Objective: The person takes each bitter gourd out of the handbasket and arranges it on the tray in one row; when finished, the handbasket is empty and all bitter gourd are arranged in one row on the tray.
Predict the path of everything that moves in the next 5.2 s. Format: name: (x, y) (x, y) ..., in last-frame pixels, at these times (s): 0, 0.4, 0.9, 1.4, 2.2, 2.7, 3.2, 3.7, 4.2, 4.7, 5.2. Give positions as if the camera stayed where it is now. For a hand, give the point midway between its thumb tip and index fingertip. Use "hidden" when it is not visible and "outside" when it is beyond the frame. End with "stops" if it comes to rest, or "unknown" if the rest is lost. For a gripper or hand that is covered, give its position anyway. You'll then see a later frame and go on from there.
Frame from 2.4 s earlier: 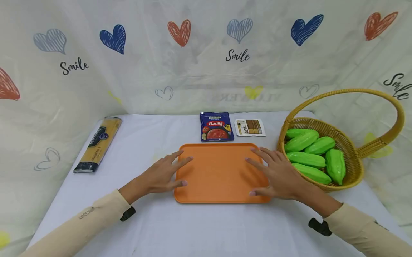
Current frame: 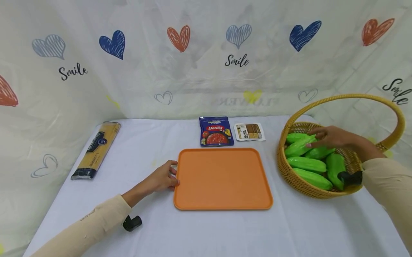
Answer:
green bitter gourd: (301, 146) (301, 145) (301, 144) (302, 139) (308, 139) (311, 143) (302, 157) (277, 174) (256, 177) (237, 172) (225, 169)
right hand: (314, 139) (310, 142) (311, 139) (311, 130) (318, 124) (319, 129) (309, 140) (279, 156) (258, 161) (239, 157) (227, 155)

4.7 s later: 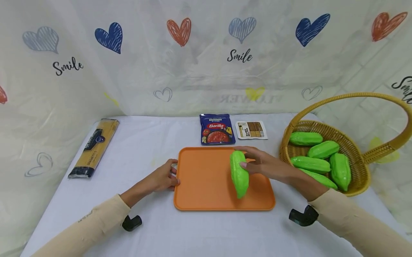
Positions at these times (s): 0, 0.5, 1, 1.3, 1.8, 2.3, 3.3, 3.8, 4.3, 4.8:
green bitter gourd: (239, 173) (227, 170) (217, 169) (211, 167) (202, 165) (193, 163) (186, 162) stops
right hand: (241, 157) (229, 155) (222, 156) (216, 154) (206, 152) (199, 150) (194, 149) (200, 147) (212, 146) (232, 152)

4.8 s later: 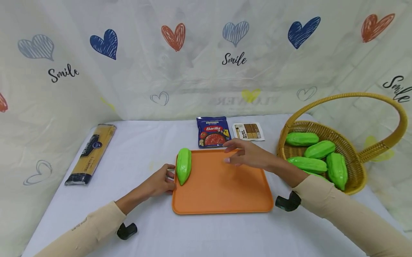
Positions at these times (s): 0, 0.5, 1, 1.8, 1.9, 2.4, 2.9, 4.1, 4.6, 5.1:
green bitter gourd: (308, 165) (308, 165) (308, 165) (308, 165) (308, 165) (308, 166) (309, 167) (313, 162) (309, 168) (292, 170)
right hand: (229, 154) (257, 159) (288, 152) (301, 151) (301, 152) (302, 159) (302, 163) (307, 152) (302, 155) (284, 159)

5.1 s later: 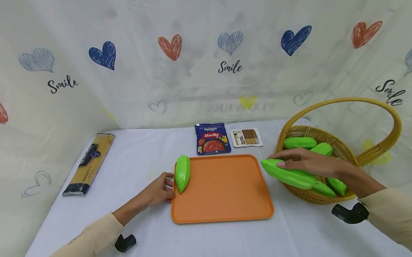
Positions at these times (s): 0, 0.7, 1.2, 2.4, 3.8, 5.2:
green bitter gourd: (289, 174) (265, 175) (257, 181) (233, 181) (223, 169) (209, 173)
right hand: (281, 163) (258, 165) (253, 177) (242, 180) (229, 154) (211, 159)

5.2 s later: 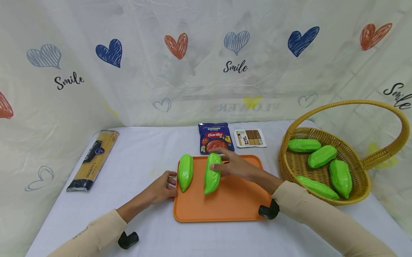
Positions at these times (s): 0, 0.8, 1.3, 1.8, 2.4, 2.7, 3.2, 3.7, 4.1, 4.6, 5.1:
green bitter gourd: (212, 173) (203, 173) (202, 172) (200, 171) stops
right hand: (215, 159) (206, 159) (206, 160) (206, 159) (204, 159) (205, 159) (206, 160) (213, 155) (226, 155) (250, 155) (296, 149)

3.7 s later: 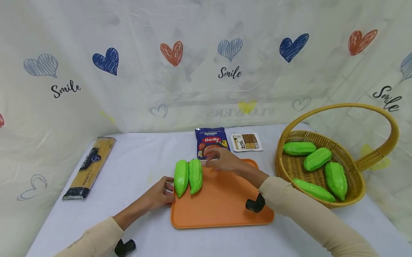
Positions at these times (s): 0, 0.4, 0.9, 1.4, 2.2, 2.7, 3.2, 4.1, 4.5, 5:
green bitter gourd: (317, 159) (317, 159) (317, 159) (317, 159) (317, 159) (315, 162) (309, 161) (307, 154) (307, 149) (307, 155)
right hand: (209, 159) (222, 158) (246, 158) (291, 151) (326, 142) (323, 150) (318, 152) (316, 145) (314, 138) (312, 141)

